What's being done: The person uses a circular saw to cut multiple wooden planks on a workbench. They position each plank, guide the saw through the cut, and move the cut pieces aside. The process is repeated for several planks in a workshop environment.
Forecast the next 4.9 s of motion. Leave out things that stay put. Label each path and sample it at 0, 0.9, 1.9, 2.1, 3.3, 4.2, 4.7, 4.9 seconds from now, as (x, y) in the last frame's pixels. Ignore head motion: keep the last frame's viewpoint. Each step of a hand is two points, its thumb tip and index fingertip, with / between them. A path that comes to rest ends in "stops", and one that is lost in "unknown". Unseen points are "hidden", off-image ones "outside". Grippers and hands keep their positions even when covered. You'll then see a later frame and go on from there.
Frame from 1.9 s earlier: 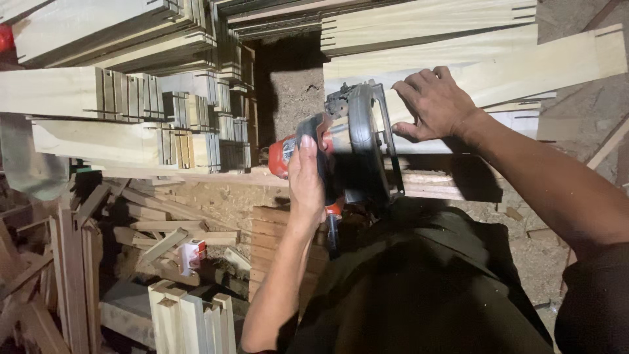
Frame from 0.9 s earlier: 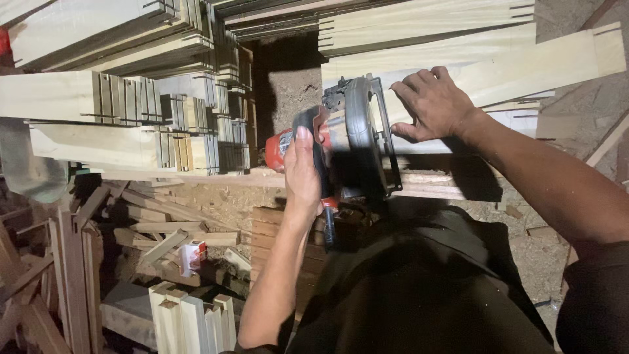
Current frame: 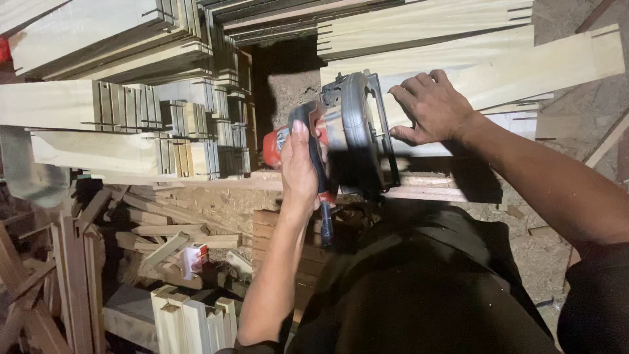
red and grey circular saw: (334, 140) (333, 133) (322, 83) (311, 105) (282, 193) stops
yellowish slotted wooden plank: (487, 83) (490, 81) (488, 80) (488, 85) (479, 169) (470, 116) (449, 119) (499, 94)
left hand: (295, 125)/(317, 143) (291, 116)/(316, 129) (278, 47)/(305, 69) (263, 73)/(295, 83) (223, 187)/(257, 183) (227, 187)/(258, 181) (224, 193)/(254, 189) (223, 190)/(255, 186)
right hand: (393, 132)/(397, 90) (393, 132)/(398, 88) (397, 130)/(399, 89) (398, 130)/(394, 86) (458, 197)/(527, 144) (414, 134)/(423, 75) (447, 140)/(457, 91) (545, 68)/(480, 85)

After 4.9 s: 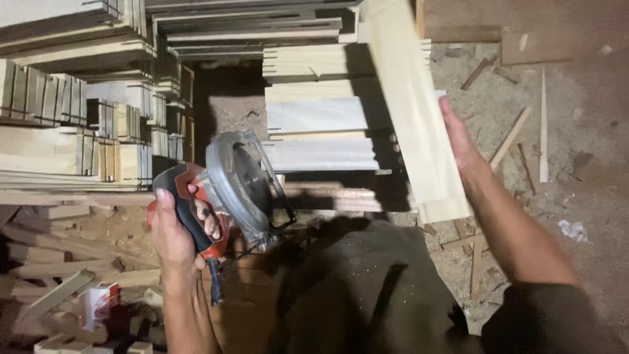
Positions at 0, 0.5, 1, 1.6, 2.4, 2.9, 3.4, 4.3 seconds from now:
red and grey circular saw: (224, 195) (218, 194) (216, 200) (204, 204) (206, 203) (198, 196) (203, 186) hidden
yellowish slotted wooden plank: (415, 108) (443, 91) outside outside outside outside outside hidden
metal try square: hidden hidden outside outside outside outside outside (394, 328)
left hand: (156, 189)/(194, 188) (151, 190)/(188, 188) (148, 195)/(187, 190) (152, 202)/(183, 194) (170, 211)/(186, 201) (168, 198)/(183, 182) (185, 194)/(180, 172) (324, 114)/(338, 128)
right hand: (444, 93)/(401, 106) (473, 98)/(415, 104) outside outside outside unknown

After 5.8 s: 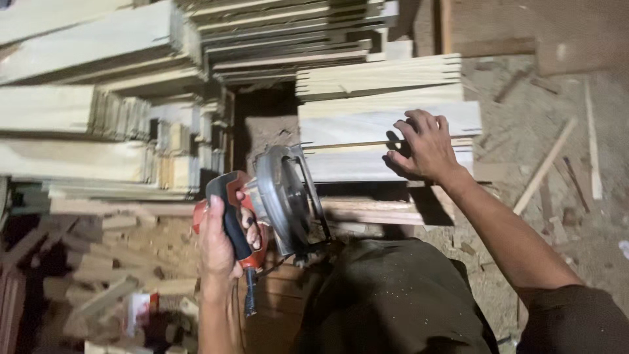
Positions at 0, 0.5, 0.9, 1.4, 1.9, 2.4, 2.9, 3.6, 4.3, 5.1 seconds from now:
red and grey circular saw: (267, 205) (248, 224) (245, 230) (250, 233) (259, 220) (289, 190) (299, 180) (299, 178) (299, 176) (298, 165)
whitish slotted wooden plank: (389, 125) (383, 124) (382, 161) (394, 138) (401, 119) (403, 112) (413, 111) stops
left hand: (211, 197)/(241, 195) (196, 223)/(223, 219) (193, 230)/(222, 225) (199, 231)/(226, 221) (222, 217)/(251, 196) (255, 180)/(283, 180) (269, 176)/(291, 170) (272, 172)/(290, 177) (270, 167)/(289, 165) (269, 159)/(288, 150)
right hand: (391, 154)/(398, 126) (380, 144)/(383, 107) (380, 191)/(368, 143) (392, 167)/(368, 129) (350, 152)/(346, 110) (344, 156)/(341, 116) (348, 156)/(345, 119) (348, 156)/(346, 121) stops

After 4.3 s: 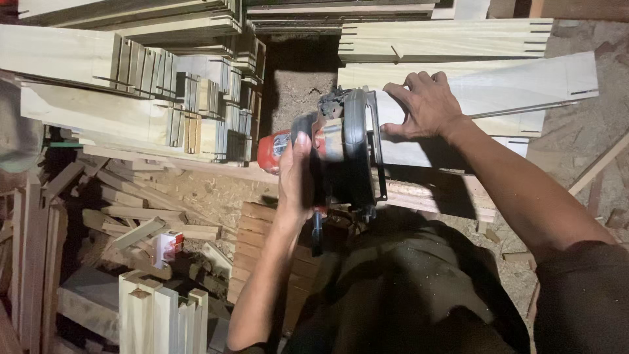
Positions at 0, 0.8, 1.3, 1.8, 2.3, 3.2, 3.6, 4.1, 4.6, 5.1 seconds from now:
red and grey circular saw: (329, 149) (330, 137) (330, 130) (330, 125) (328, 122) (329, 106) (326, 89) (288, 119) (251, 185) (251, 198)
whitish slotted wooden plank: (478, 92) (477, 92) (478, 93) (478, 93) (478, 94) (479, 96) (477, 96) (467, 92) (455, 99) (466, 127)
left hand: (299, 135)/(320, 135) (299, 126)/(321, 117) (298, 116)/(319, 106) (299, 110)/(321, 111) (297, 105)/(321, 107) (293, 84)/(312, 105) (287, 58)/(308, 80) (240, 99)/(274, 108) (199, 177)/(235, 167) (209, 192)/(238, 180)
right hand: (383, 132)/(389, 91) (381, 134)/(388, 92) (382, 135)/(388, 93) (382, 134)/(388, 93) (382, 135)/(388, 94) (383, 136)/(388, 95) (383, 135)/(387, 95) (387, 133)/(386, 85) (356, 136)/(350, 95) (449, 157)/(449, 105)

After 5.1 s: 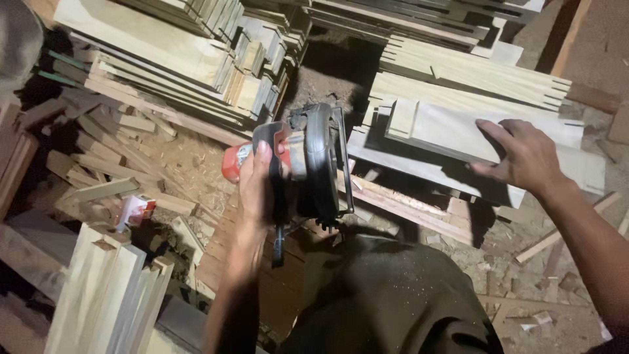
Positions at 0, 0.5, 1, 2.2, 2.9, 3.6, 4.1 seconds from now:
red and grey circular saw: (295, 163) (299, 166) (305, 169) (367, 143) (372, 140) (374, 136) (374, 133)
whitish slotted wooden plank: (491, 146) (479, 135) (468, 122) (488, 118) (491, 120) stops
left hand: (259, 146)/(282, 144) (264, 148)/(289, 142) (272, 149)/(294, 149) (343, 122)/(358, 136) (348, 118)/(364, 121) (348, 113)/(362, 130) (349, 109)/(360, 134)
right hand: (469, 170)/(479, 123) (475, 173)/(490, 120) (475, 143)/(474, 108) (405, 133)/(417, 97) (404, 138)/(418, 101) stops

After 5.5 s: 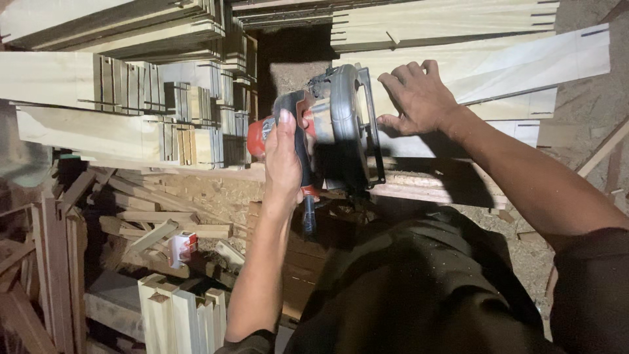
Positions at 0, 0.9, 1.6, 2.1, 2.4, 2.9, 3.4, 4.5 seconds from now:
red and grey circular saw: (320, 130) (319, 120) (318, 109) (316, 92) (307, 75) (280, 146) (309, 160) (322, 147)
whitish slotted wooden plank: (476, 76) (476, 77) (476, 78) (476, 77) (472, 77) (497, 52) (479, 63) (480, 59)
left hand: (281, 113)/(305, 135) (280, 101)/(304, 119) (277, 87)/(304, 105) (272, 63)/(296, 85) (258, 40)/(287, 61) (225, 133)/(261, 136) (261, 151)/(294, 150) (273, 141)/(304, 149)
right hand: (379, 123)/(385, 79) (378, 123)/(383, 80) (377, 123)/(383, 82) (378, 122)/(385, 82) (381, 123)/(384, 79) (456, 95)/(454, 39) (392, 104)/(401, 73) (380, 104)/(388, 80)

